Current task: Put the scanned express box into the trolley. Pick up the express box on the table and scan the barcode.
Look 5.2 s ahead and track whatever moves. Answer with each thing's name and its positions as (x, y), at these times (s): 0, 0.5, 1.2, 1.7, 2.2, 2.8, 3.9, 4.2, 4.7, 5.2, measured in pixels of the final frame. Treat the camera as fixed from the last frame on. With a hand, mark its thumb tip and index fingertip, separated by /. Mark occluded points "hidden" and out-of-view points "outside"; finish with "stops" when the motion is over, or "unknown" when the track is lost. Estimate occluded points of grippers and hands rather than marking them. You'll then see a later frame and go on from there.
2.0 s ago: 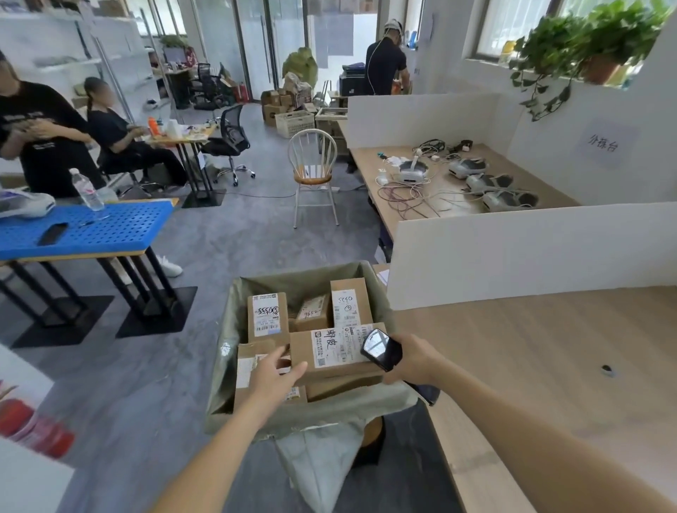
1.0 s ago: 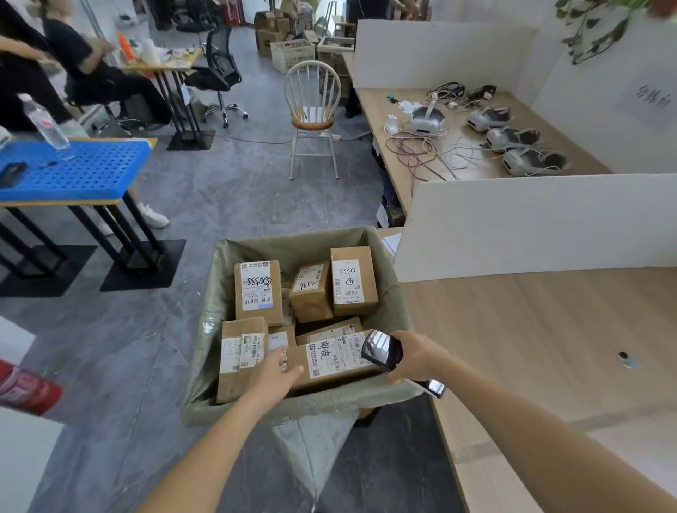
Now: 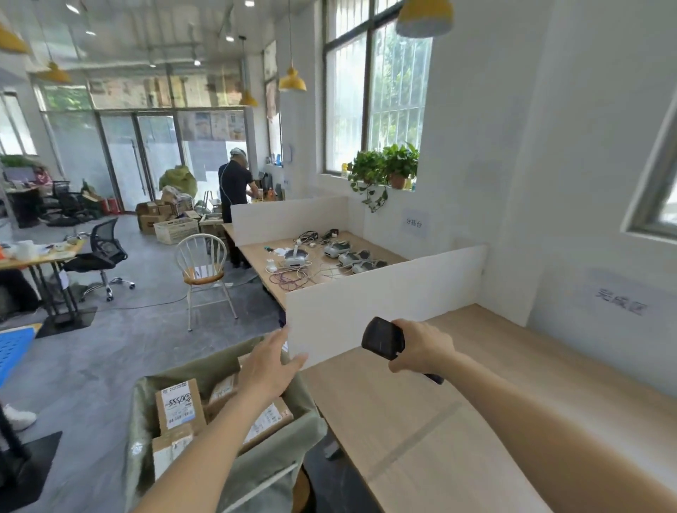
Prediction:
black handheld barcode scanner: (387, 341) (635, 483) hidden hidden hidden hidden hidden hidden hidden hidden
left hand: (306, 351)/(288, 322) (470, 439)/(443, 381) unknown
right hand: (391, 366)/(393, 339) outside/(644, 479) unknown

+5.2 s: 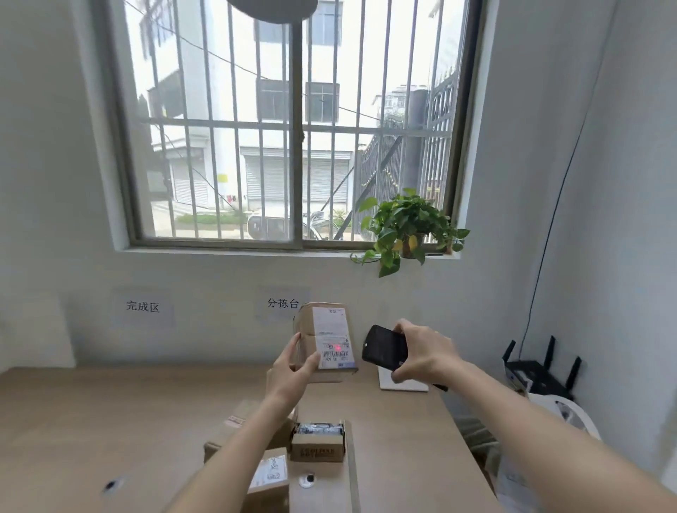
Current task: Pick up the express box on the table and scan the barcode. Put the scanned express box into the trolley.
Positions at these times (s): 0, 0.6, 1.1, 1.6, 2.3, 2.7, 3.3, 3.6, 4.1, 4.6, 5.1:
black handheld barcode scanner: (387, 349) (273, 409) outside hidden hidden hidden hidden hidden hidden hidden hidden
small cardboard box with white barcode label: (327, 341) (160, 404) outside hidden hidden hidden hidden hidden hidden hidden hidden
left hand: (321, 353)/(300, 332) (131, 440)/(103, 407) outside unknown
right hand: (393, 379)/(395, 341) (278, 457)/(273, 387) outside unknown

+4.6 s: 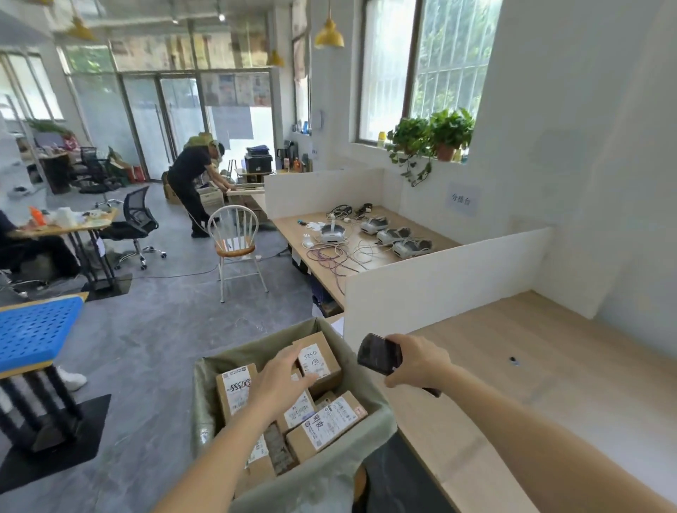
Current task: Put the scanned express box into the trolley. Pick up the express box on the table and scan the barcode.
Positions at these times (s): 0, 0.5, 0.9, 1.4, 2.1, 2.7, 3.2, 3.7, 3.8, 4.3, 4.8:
black handheld barcode scanner: (382, 356) (613, 458) outside hidden hidden hidden outside outside outside outside hidden
left hand: (317, 371)/(300, 339) (479, 438)/(446, 372) outside unknown
right hand: (386, 380)/(386, 353) (619, 512)/(615, 448) outside unknown

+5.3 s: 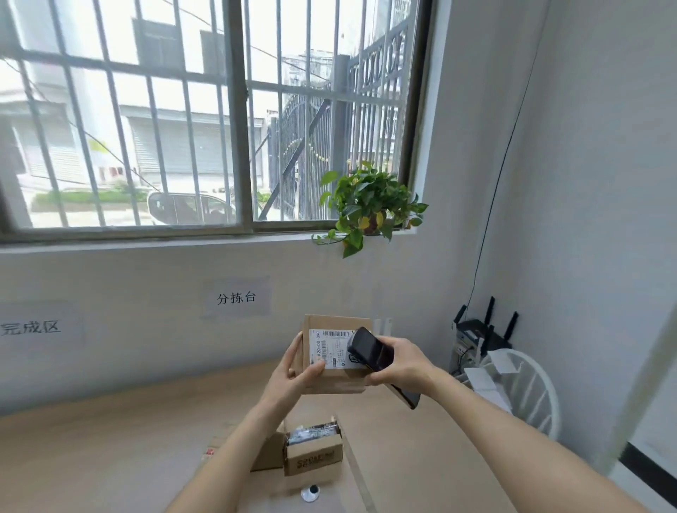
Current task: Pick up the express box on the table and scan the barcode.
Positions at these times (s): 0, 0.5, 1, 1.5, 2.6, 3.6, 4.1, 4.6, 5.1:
black handheld barcode scanner: (373, 351) (408, 315) (437, 271) (442, 258) (223, 393) hidden hidden hidden hidden
squarish cardboard box with handwritten label: (336, 353) (365, 315) (356, 287) (347, 276) (157, 412) hidden hidden hidden hidden
left hand: (327, 366)/(306, 332) (362, 321)/(336, 290) (351, 294)/(324, 263) (340, 281)/(314, 250) (132, 432)/(89, 414) unknown
right hand: (365, 385)/(364, 352) (409, 349)/(399, 313) (436, 302)/(436, 261) (444, 290)/(439, 248) (230, 442)/(216, 384) unknown

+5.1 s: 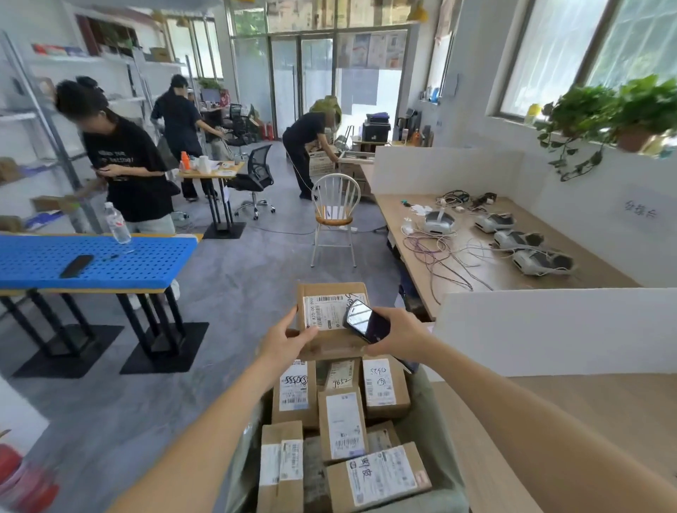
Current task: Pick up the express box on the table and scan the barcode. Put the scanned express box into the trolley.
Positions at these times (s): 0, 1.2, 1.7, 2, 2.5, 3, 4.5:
black handheld barcode scanner: (368, 323) (369, 341) (365, 349) (368, 344) (389, 334) (484, 394) hidden
squarish cardboard box with handwritten label: (332, 319) (344, 336) (342, 346) (339, 345) (329, 351) (329, 351) hidden
left hand: (323, 325)/(301, 303) (333, 344)/(321, 327) (331, 351)/(323, 338) (328, 350)/(323, 338) (334, 333)/(322, 313) (394, 379)/(383, 329) unknown
right hand: (363, 353)/(368, 327) (364, 361)/(368, 346) (362, 367)/(364, 350) (362, 362)/(367, 344) (384, 357)/(389, 329) (479, 435)/(494, 403) unknown

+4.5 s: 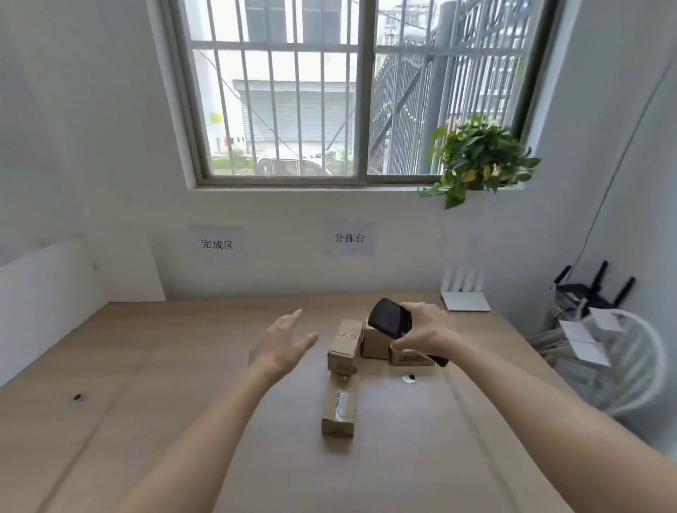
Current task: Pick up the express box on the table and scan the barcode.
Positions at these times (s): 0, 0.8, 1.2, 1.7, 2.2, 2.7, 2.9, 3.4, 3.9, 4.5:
black handheld barcode scanner: (391, 319) (375, 317) (365, 325) (360, 333) (360, 331) (367, 284) (371, 272) (378, 266) stops
long cardboard box with red-printed tape: (345, 345) (345, 345) (345, 345) (346, 342) (348, 342) (348, 296) (348, 279) (353, 273) (358, 267) (359, 260)
left hand: (317, 332)/(298, 309) (333, 324)/(324, 316) (333, 330)/(325, 327) (343, 331)/(335, 336) (344, 336)/(336, 328) (340, 277)/(338, 279) (335, 256)/(338, 266) (349, 262)/(350, 259) (353, 271)/(355, 257) (363, 269)/(348, 252)
right hand: (392, 347)/(398, 327) (372, 330)/(379, 321) (362, 335)/(368, 329) (358, 342)/(362, 338) (355, 339)/(358, 331) (359, 287)/(362, 285) (363, 275)/(366, 271) (371, 271)/(371, 272) (376, 275)/(374, 272) (381, 280)/(376, 265)

